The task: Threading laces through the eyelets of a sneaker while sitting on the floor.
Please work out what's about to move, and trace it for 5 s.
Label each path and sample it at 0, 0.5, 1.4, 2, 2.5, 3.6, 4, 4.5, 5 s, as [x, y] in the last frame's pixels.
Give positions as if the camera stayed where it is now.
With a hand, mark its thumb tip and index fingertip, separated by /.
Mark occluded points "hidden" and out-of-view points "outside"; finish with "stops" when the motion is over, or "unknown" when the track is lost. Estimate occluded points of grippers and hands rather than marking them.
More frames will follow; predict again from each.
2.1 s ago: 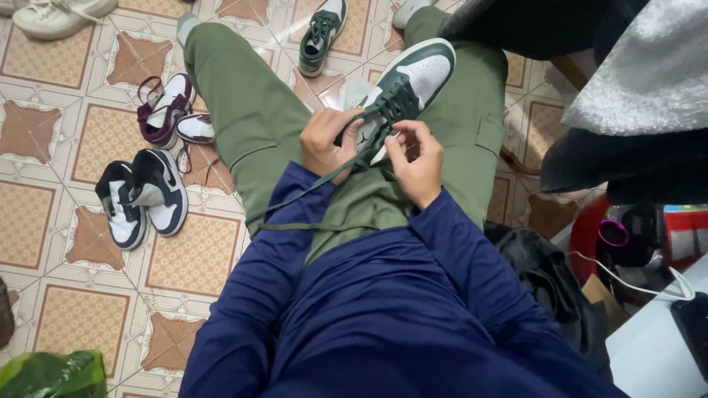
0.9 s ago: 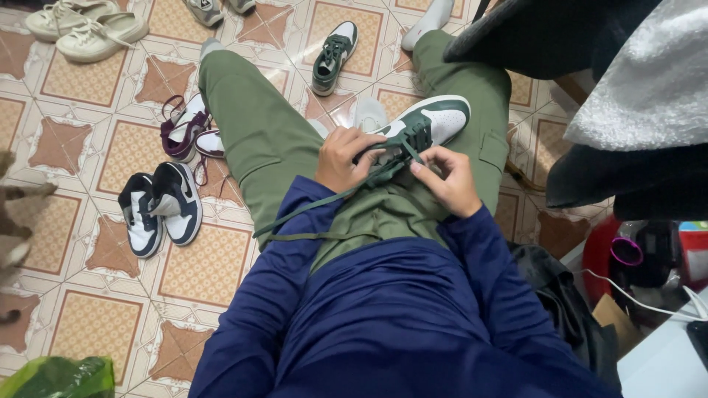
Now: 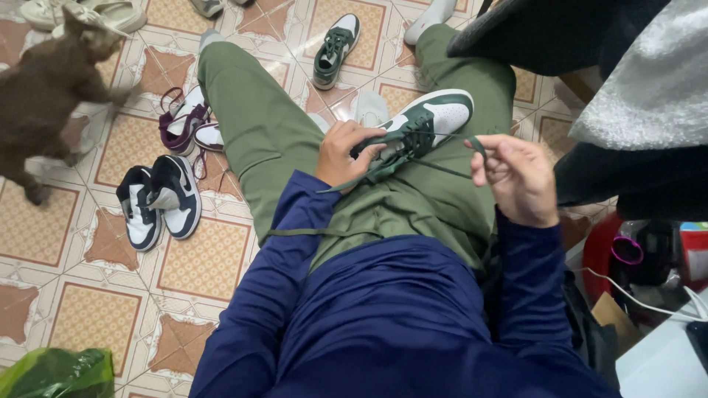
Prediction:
dark green shoelace: [451, 146] [438, 138] [420, 139] [423, 132] [412, 137] [431, 135] [424, 130] stops
left hand: [384, 144]/[384, 133] [379, 140]/[381, 128] [376, 141]/[380, 127] [375, 138]/[379, 124] stops
right hand: [506, 145]/[476, 138] [445, 155]/[448, 136] [421, 154]/[421, 161] [430, 144]/[428, 144] [400, 153]/[405, 157] [463, 126]/[456, 144] [440, 129]/[440, 126] [437, 129]/[435, 126] [437, 128]/[433, 127]

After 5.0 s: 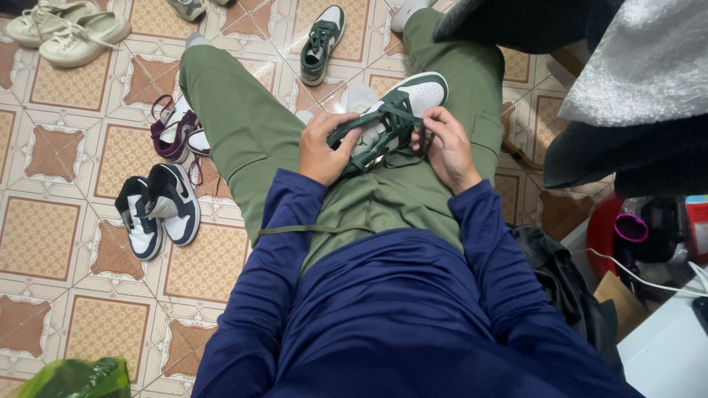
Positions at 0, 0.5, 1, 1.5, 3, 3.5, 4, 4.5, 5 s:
dark green shoelace: [410, 119] [410, 120] [410, 120] [410, 120] [410, 119] [410, 119] [410, 119] [414, 120] [437, 105]
left hand: [360, 130]/[359, 116] [359, 130]/[359, 116] [359, 130]/[359, 116] [359, 130]/[358, 115] [359, 130]/[358, 116] [359, 130]/[359, 115] [359, 130]/[358, 115] [358, 131]/[357, 116] [354, 144]/[362, 129]
right hand: [426, 117]/[422, 115] [426, 116]/[422, 116] [426, 116]/[422, 116] [426, 116]/[423, 116] [425, 117]/[422, 117] [426, 117]/[422, 117] [426, 117]/[422, 117] [431, 115]/[427, 115] [494, 73]/[493, 73]

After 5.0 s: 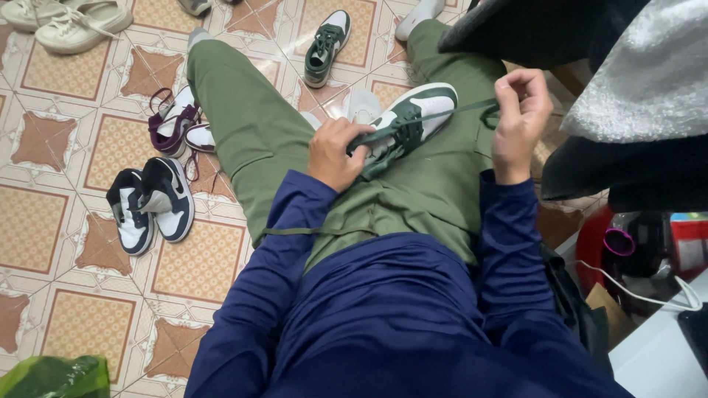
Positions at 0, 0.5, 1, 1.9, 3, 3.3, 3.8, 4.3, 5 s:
green and white sneaker: [398, 126] [392, 184] [390, 177] stops
dark green shoelace: [445, 113] [412, 166] [412, 142] [406, 149] [403, 150] [401, 151] [413, 155] [407, 151] [410, 146]
left hand: [360, 147]/[369, 132] [365, 162]/[366, 152] [351, 135]/[363, 139] [354, 136]/[362, 134] [347, 130]/[355, 127] stops
right hand: [502, 85]/[501, 85] [509, 90]/[512, 89] [402, 149]/[405, 152] [405, 163]/[407, 164] [403, 153]/[396, 144] [395, 153]/[393, 149] [422, 161]/[423, 159] [404, 157]/[403, 146] [418, 139]/[412, 130]

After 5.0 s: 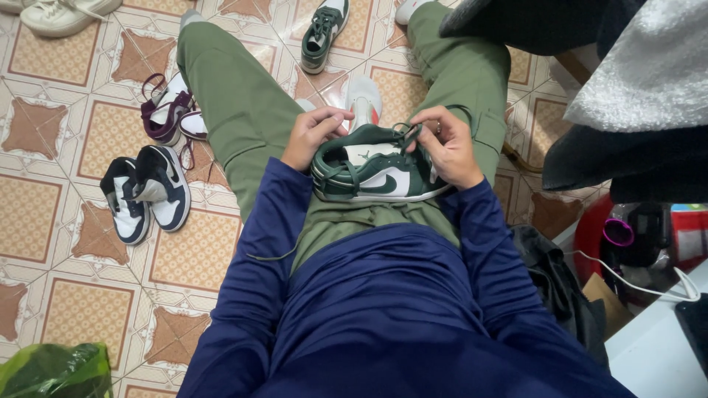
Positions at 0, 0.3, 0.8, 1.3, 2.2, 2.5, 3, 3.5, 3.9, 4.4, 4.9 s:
right hand: [416, 128]/[410, 119] [414, 127]/[408, 121] [400, 137]/[400, 116] [394, 143]/[397, 119] [401, 138]/[404, 136] [414, 139]/[418, 136] [411, 136]/[415, 131] [400, 147]/[402, 130] [395, 147]/[398, 131] [400, 139]/[400, 130] [401, 137]/[401, 129]

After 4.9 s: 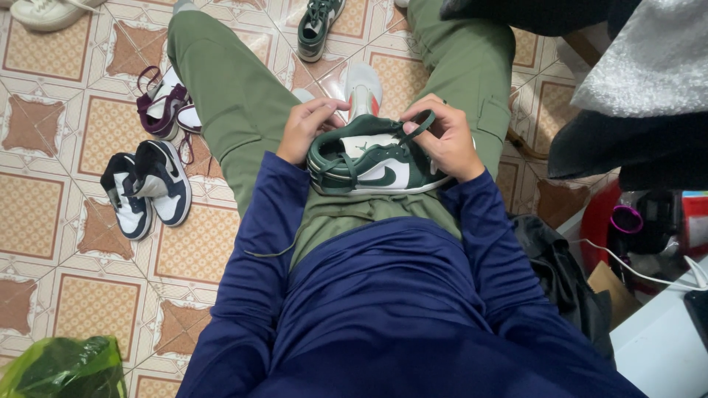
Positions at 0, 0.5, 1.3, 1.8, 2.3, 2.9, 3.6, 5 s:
dark green shoelace: [416, 129] [417, 130] [418, 131] [423, 135] [424, 139] [408, 124] [402, 129] [397, 186]
left hand: [332, 106]/[344, 106] [331, 105]/[343, 105] [332, 105]/[344, 106] [332, 105]/[344, 106] [339, 110]/[346, 107] [335, 106]/[343, 106] [336, 107]/[345, 107] [346, 155]/[361, 123]
right hand: [401, 127]/[401, 119] [402, 125]/[402, 117] [404, 124]/[404, 117] [416, 126]/[424, 121] [447, 128]/[450, 122] [397, 135]/[394, 125] [402, 134]/[403, 134] [391, 215]/[399, 219]

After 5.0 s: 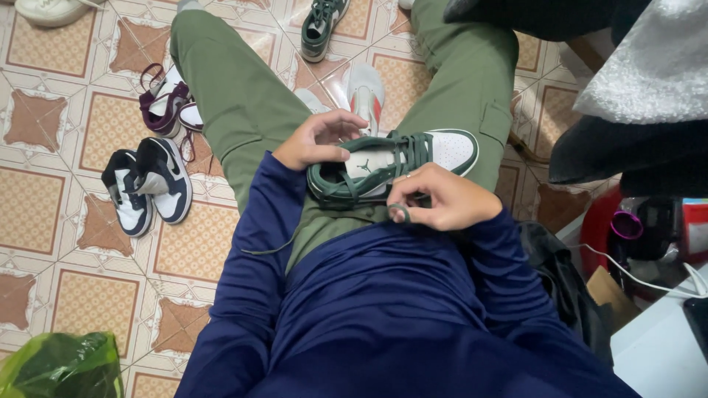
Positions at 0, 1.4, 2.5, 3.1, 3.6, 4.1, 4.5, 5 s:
dark green shoelace: [400, 188] [392, 177] [400, 171] [411, 166] [414, 152] [420, 146] [420, 149] [414, 149]
left hand: [350, 155]/[366, 124] [350, 144]/[363, 118] [350, 139]/[359, 116] [350, 139]/[359, 116] [348, 132]/[357, 112] [346, 128]/[356, 110] [346, 127]/[356, 110] [342, 123]/[353, 109]
right hand: [394, 216]/[402, 220] [399, 147]/[394, 149] [407, 147]/[401, 151] [417, 161]/[417, 169] [437, 136]/[430, 146] [451, 118]/[445, 133] [455, 116]/[446, 127] [456, 113]/[444, 121]

